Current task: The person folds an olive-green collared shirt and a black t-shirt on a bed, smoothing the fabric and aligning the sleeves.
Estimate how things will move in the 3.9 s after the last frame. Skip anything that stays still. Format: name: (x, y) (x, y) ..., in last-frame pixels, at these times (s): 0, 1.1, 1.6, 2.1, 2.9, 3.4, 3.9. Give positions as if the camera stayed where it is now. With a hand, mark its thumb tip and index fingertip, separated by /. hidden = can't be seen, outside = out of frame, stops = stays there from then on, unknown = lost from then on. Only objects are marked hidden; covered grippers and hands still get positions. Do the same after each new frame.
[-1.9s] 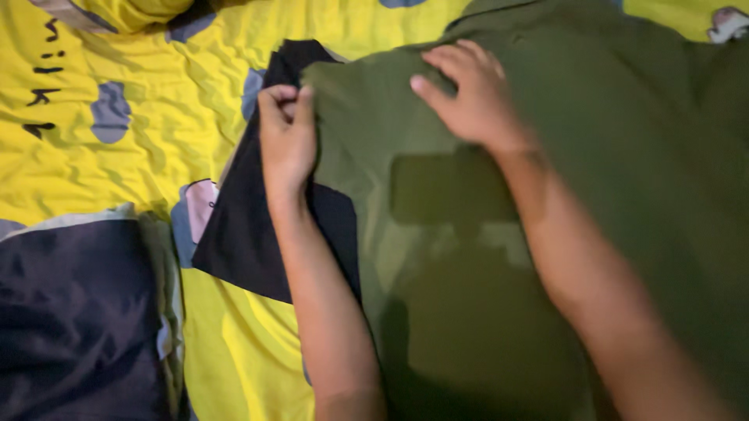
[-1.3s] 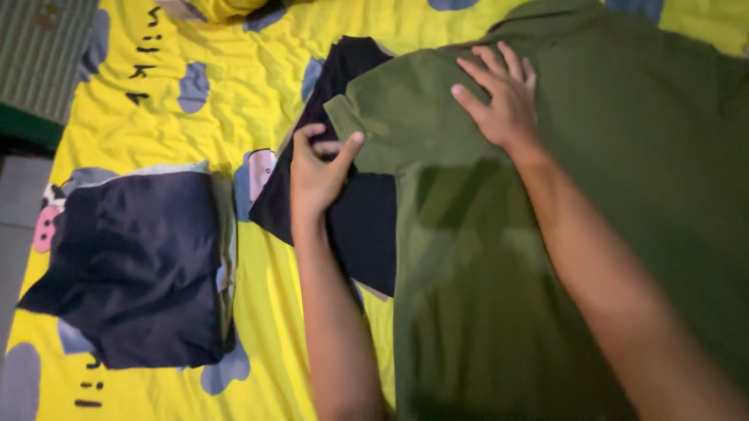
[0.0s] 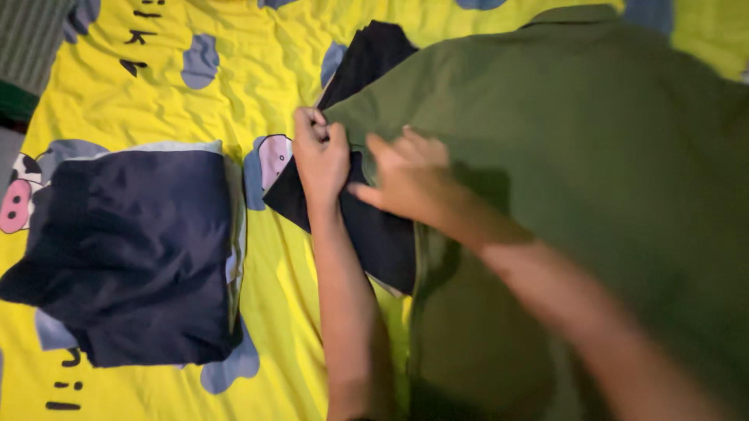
olive-green collared shirt: (597, 292) (653, 311) (674, 316) (601, 262) (628, 266) (653, 277) (619, 273)
left hand: (332, 125)/(323, 126) outside outside (595, 304)/(590, 278) (491, 37)/(484, 37) (573, 196)/(558, 140) (517, 234)/(481, 228)
right hand: (357, 192)/(374, 146) (455, 47)/(432, 55) (611, 45)/(574, 43) (600, 112)/(584, 128) (624, 125)/(629, 120) (627, 117)/(631, 111) (554, 211)/(565, 215)

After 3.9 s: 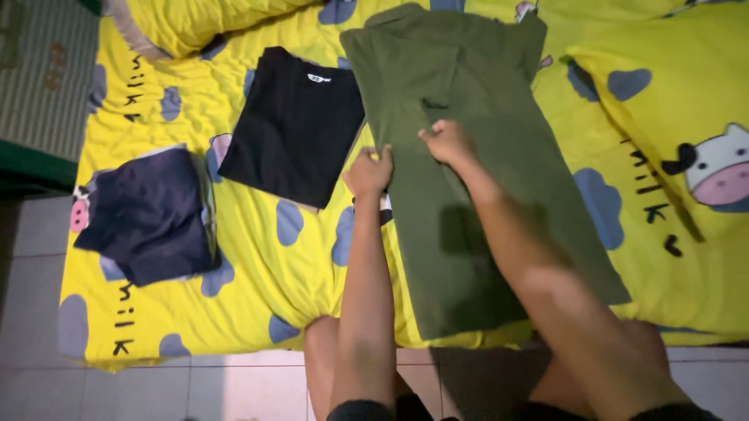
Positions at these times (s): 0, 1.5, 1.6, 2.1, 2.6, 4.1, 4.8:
olive-green collared shirt: (474, 164) (486, 182) (489, 183) (482, 174) (484, 169) (464, 145) (463, 142)
left hand: (389, 151)/(374, 158) (431, 314)/(410, 303) (430, 316)/(405, 300) (412, 99)/(399, 71) (405, 67)/(388, 49) (383, 53)/(376, 37) (376, 64)/(372, 32)
right hand: (420, 134)/(433, 136) (467, 285)/(484, 260) (468, 290)/(488, 255) (452, 118)/(466, 117) (445, 64)/(459, 74) (417, 103)/(405, 64) (409, 111)/(398, 97)

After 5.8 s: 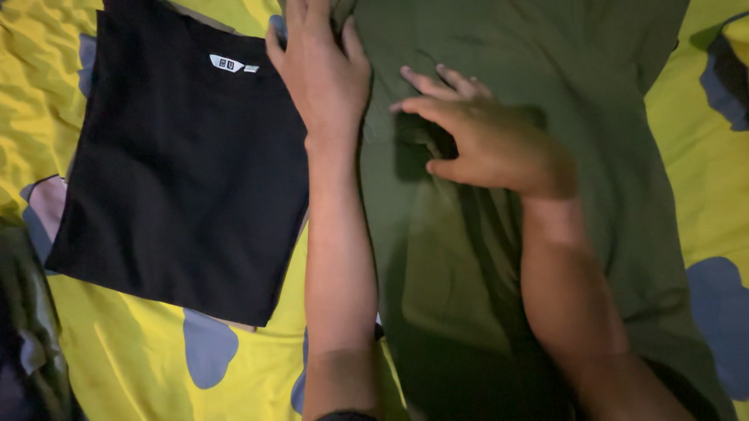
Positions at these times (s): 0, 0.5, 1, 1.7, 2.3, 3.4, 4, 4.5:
olive-green collared shirt: (521, 216) (524, 224) (526, 252) (564, 354) (516, 272) (491, 233) (501, 234) (512, 236)
left hand: (349, 22)/outside (377, 78)/(331, 43) (406, 287)/(390, 243) outside (629, 389)/(593, 314) (566, 55)/(556, 18) (641, 79)/(590, 16) (605, 116)/(603, 15)
right hand: (429, 167)/(400, 108) (416, 165)/(402, 85) (451, 294)/(449, 242) outside (702, 399)/(718, 401) (618, 29)/outside (705, 8)/(676, 59) (649, 101)/(644, 63)

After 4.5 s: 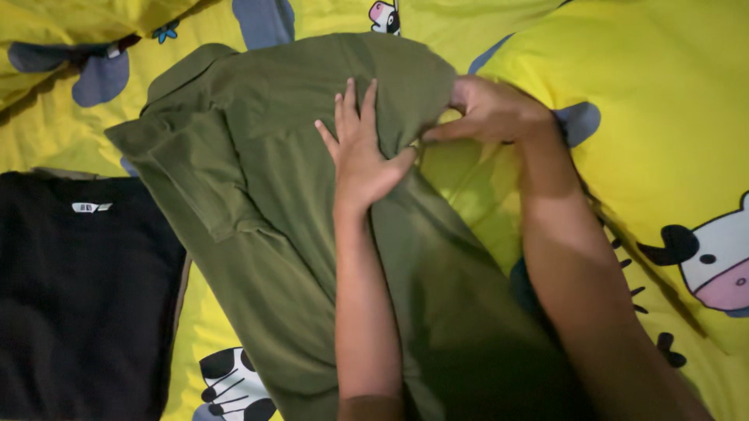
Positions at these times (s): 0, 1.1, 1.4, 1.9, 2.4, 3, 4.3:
olive-green collared shirt: (363, 281) (366, 274) (366, 276) (365, 270) (369, 278) (368, 281) (363, 264)
yellow cow-print pillow: (661, 146) (661, 146) (661, 146) (661, 146) (661, 146) (705, 140) outside
left hand: (414, 154)/(373, 82) (417, 130)/(374, 88) (415, 132)/(375, 90) (414, 132)/(375, 86) (418, 140)/(382, 82) (425, 145)/(402, 93) (429, 159)/(400, 111)
right hand: (431, 138)/(416, 110) (450, 46)/(423, 59) (428, 83)/(425, 77) (459, 44)/(459, 33) (515, 50)/(523, 43) (464, 138)/(484, 133) (656, 192)/(634, 207)

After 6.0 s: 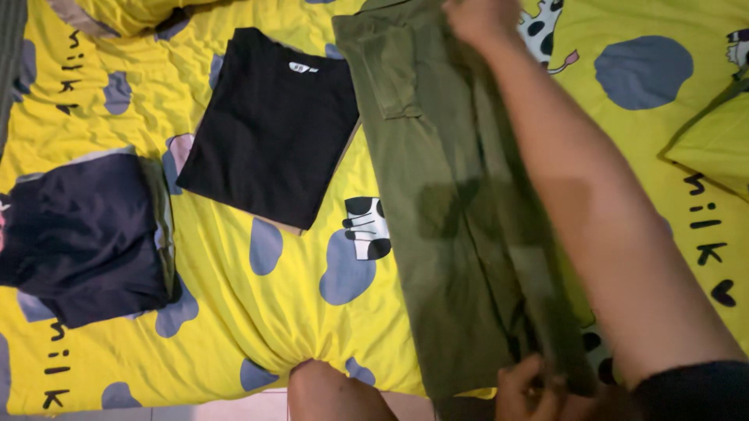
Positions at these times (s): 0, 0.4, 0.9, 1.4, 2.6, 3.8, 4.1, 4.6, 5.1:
olive-green collared shirt: (468, 187) (458, 183) (452, 175) (452, 180) (436, 170) (436, 147) (445, 156) (445, 169) (438, 183)
left hand: (557, 381)/(548, 370) (546, 376)/(538, 381) (500, 315)/(495, 311) (478, 110)/(473, 116) (378, 90)/(404, 75) (390, 87)/(362, 64) (386, 89)/(365, 65) (368, 109)/(354, 102) (413, 221)/(381, 216)
right hand: (433, 14)/(449, 5) (501, 233)/(498, 202) (548, 355)/(538, 324) (545, 361)/(528, 346) (459, 14)/outside unknown

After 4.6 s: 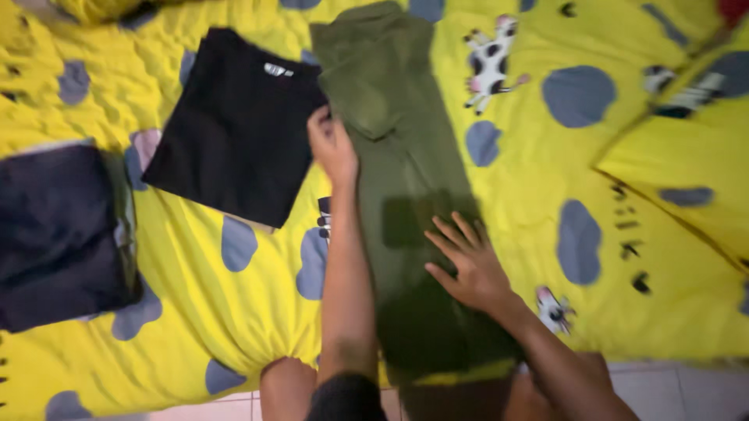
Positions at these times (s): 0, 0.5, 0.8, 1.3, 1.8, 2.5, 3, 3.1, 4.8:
olive-green collared shirt: (410, 181) (410, 205) (411, 219) (401, 195) (406, 198) (407, 225) (415, 231) (414, 233) (414, 220)
left hand: (338, 122)/(324, 114) (380, 230)/(349, 225) (385, 276)/(366, 273) (380, 288)/(353, 313) (385, 285)/(367, 306) (412, 332)/(380, 332) (382, 365)/(386, 373) (382, 363)/(386, 371) (415, 219)/(418, 230)
right hand: (427, 266)/(430, 230) (445, 344)/(450, 291) (455, 356)/(455, 310) (458, 244)/(471, 224) (467, 219)/(470, 224) (424, 237)/(432, 243) (400, 269)/(403, 283) (401, 298)/(400, 309) (439, 204)/(457, 216)

